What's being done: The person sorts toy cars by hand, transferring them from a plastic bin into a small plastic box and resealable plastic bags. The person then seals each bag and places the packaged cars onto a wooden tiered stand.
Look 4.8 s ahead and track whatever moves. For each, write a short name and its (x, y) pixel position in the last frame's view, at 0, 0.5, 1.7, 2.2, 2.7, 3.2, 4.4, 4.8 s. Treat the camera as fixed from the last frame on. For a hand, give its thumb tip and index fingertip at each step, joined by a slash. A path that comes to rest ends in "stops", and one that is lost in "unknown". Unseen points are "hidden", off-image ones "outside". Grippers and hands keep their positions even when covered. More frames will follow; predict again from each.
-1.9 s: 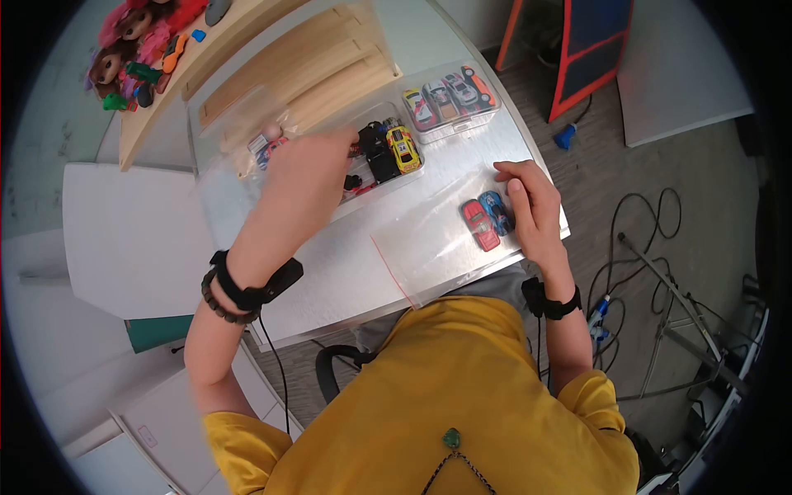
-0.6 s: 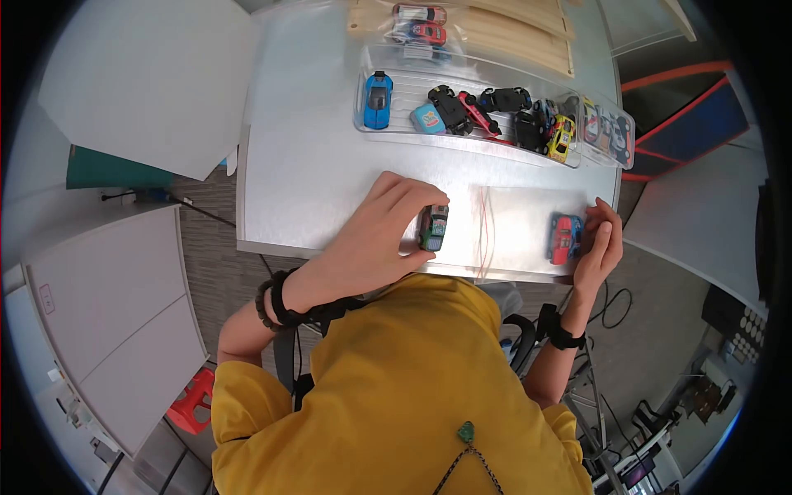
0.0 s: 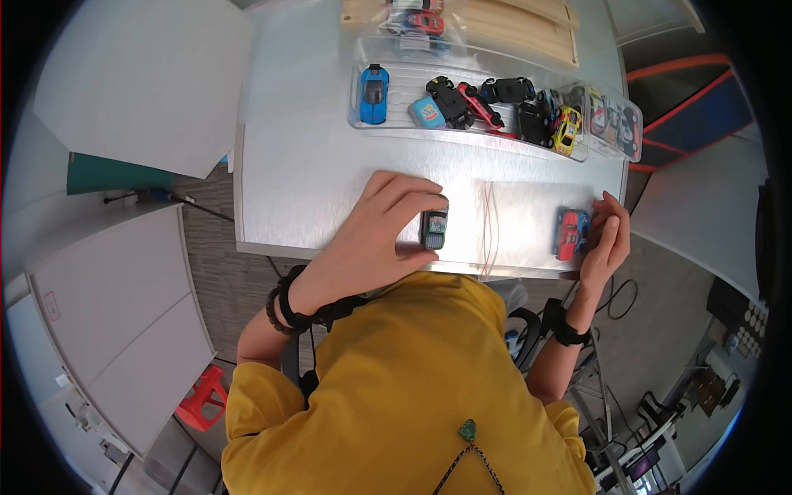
green and black toy car: (433, 225) (424, 183) (432, 245) (479, 232) (506, 230) (525, 230) (535, 231) (507, 226)
clear zip bag with red and blue toy cars: (536, 229) (536, 229) (536, 229) (537, 229) (538, 230) (531, 226) (522, 220) (496, 209)
left hand: (429, 254)/(446, 205) (426, 217)/(427, 172) (429, 271)/(429, 231) (479, 259)/(482, 225) (488, 261)/(498, 233) (479, 284)/(511, 248) (478, 273)/(487, 272) (468, 274)/(487, 283)
right hand: (615, 215)/(604, 194) (612, 214)/(603, 194) (611, 214)/(603, 194) (608, 216)/(602, 197) (611, 216)/(606, 197) (609, 217)/(609, 202) (605, 214)/(604, 201) (566, 219)/(579, 186)

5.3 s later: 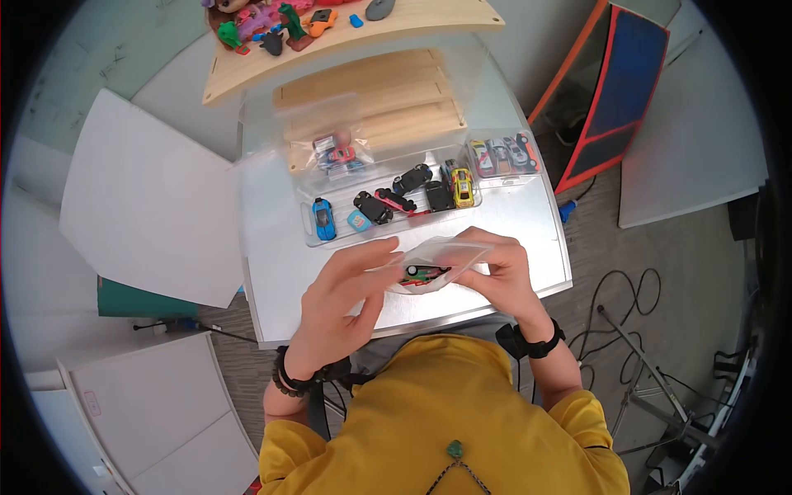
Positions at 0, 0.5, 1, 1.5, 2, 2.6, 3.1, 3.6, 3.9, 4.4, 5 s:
green and black toy car: (424, 272) (427, 280) (429, 287) (431, 294) hidden hidden hidden hidden hidden (402, 301) (359, 229)
clear zip bag with red and blue toy cars: (433, 265) (433, 290) (431, 294) (423, 272) (424, 288) (433, 303) (432, 312) (427, 305) (414, 305) (405, 312) (408, 305)
left hand: (378, 290)/(396, 284) (383, 284)/(381, 270) (416, 284)/(421, 268) (422, 269)/(425, 265) (419, 289)/(415, 272) (426, 301)/(424, 293) (430, 311)/(428, 298) (412, 316)/(414, 310) (382, 314)/(382, 307) (357, 334)/(346, 321) (346, 320)/(327, 316)
right hand: (446, 279)/(441, 264) (460, 274)/(455, 264) (441, 283)/(436, 270) (458, 254)/(437, 269) (432, 291)/(431, 275) (438, 299)/(437, 290) (440, 310)/(440, 300) (440, 319)/(441, 310) (442, 326)/(440, 310) (456, 329)/(457, 314) (460, 313)/(479, 286)

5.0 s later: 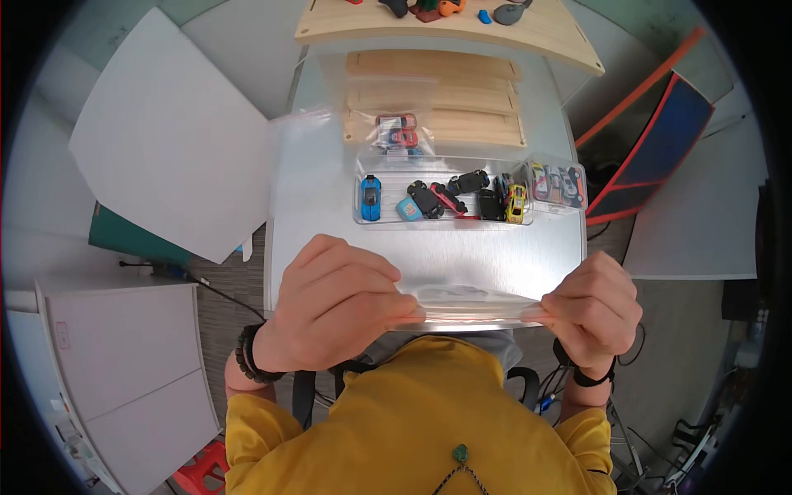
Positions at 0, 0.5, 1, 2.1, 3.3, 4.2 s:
green and black toy car: (450, 217) (444, 123) (437, 129) (446, 122) stops
clear zip bag with red and blue toy cars: (473, 306) (434, 114) (436, 116) (447, 116) stops
clear zip bag: hidden (292, 143) (292, 143) (302, 149) (302, 159) (501, 294)
left hand: (408, 310)/(399, 303) (353, 153)/(341, 144) (370, 174)/(373, 150) (303, 146)/(301, 117) (255, 149)/(253, 137) (472, 305)/(474, 298)
right hand: (522, 322)/(549, 300) (496, 75)/(510, 82) (478, 82)/(487, 85) (494, 170)/(497, 164) (472, 288)/(469, 280) (468, 337)/(483, 247)

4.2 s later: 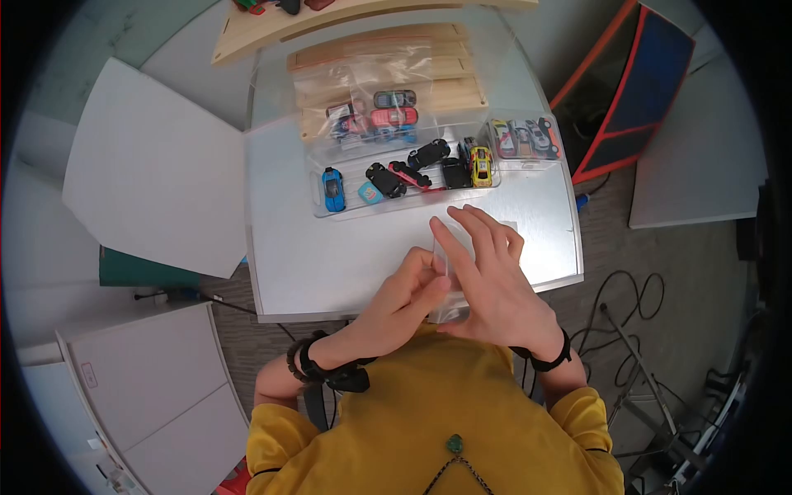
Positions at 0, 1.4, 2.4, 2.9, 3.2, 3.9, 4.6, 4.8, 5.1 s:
clear zip bag: (470, 266) (499, 257) (490, 255) (499, 261) (506, 255) (489, 247) stops
dark blue toy car: (428, 155) (428, 155) (428, 155) (435, 181) (440, 204) (406, 255) (356, 268) (371, 266) (430, 260)
left hand: (442, 282)/(445, 274) (449, 316)/(462, 304) (410, 190)/(418, 171) (429, 165)/(432, 148) (439, 227)/(447, 178) (407, 276)/(406, 251) (346, 281)/(353, 264) (359, 279)/(365, 262) (421, 274)/(428, 259)
right hand: (447, 316)/(435, 220) (455, 333)/(435, 226) (461, 313)/(444, 220) (466, 314)/(451, 226) (474, 303)/(464, 215) (467, 294)/(453, 206) unknown

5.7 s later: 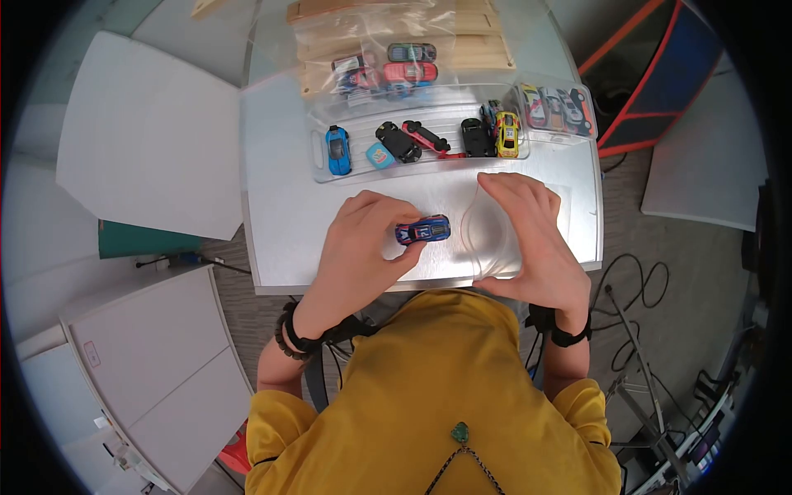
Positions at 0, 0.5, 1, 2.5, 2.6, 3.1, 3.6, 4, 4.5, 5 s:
clear zip bag: (512, 229) (481, 232) (483, 231) (483, 238) (488, 239) (493, 245) (488, 252) (498, 244) (499, 242) (505, 243)
dark blue toy car: (423, 230) (425, 222) (426, 225) (468, 237) (468, 237) (491, 252) (502, 249) (510, 246) (520, 243) (529, 248)
left hand: (414, 243)/(413, 217) (433, 235)/(417, 205) (435, 233)/(414, 207) (439, 275)/(451, 248) (440, 276)/(457, 250) (442, 277)/(474, 258) (441, 281)/(465, 261) (444, 283)/(461, 270) (444, 292)/(462, 274) (462, 310)/(483, 277)
right hand: (484, 276)/(481, 178) (444, 273)/(435, 177) (444, 268)/(441, 169) (514, 285)/(532, 188) (518, 284)/(533, 191) (491, 299)/(491, 210) (478, 281)/(456, 208) (468, 281)/(445, 211) (453, 284)/(430, 215) (456, 285)/(430, 217)

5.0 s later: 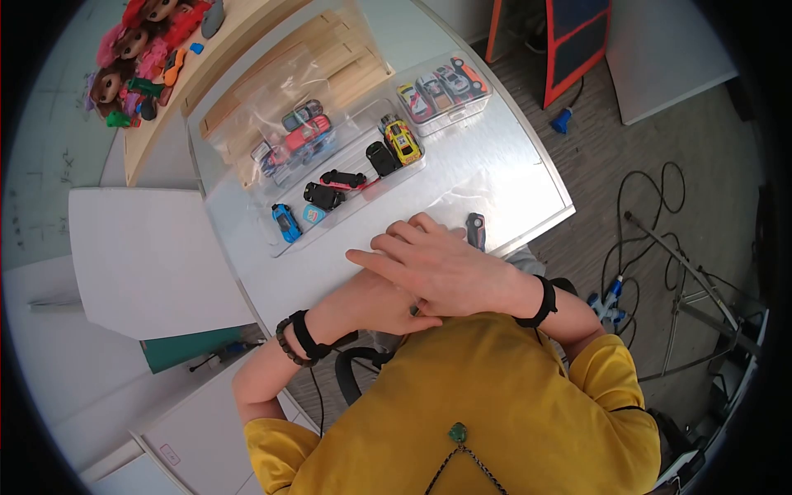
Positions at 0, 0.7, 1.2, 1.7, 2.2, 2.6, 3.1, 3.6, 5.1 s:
clear zip bag: (448, 239) (444, 233) (437, 230) (438, 230) (423, 237) (425, 240) (427, 238) (426, 237) (410, 236)
dark blue toy car: (475, 233) (466, 223) (464, 215) (475, 208) (460, 213) (462, 219) (468, 214) (453, 216) (453, 216)
left hand: (438, 314)/(446, 277) (446, 320)/(466, 240) (443, 315)/(453, 245) (445, 320)/(465, 237) (433, 316)/(445, 249) (421, 306)/(440, 265) (421, 306)/(435, 270) (415, 298)/(429, 274) (306, 211)/(310, 200)
right hand: (419, 296)/(355, 252) (505, 236)/(497, 170) (512, 219)/(493, 175) (517, 209)/(496, 179) (506, 204)/(493, 176) (500, 211)/(483, 193) (498, 213)/(483, 193) (417, 293)/(350, 239) (403, 292)/(343, 235)

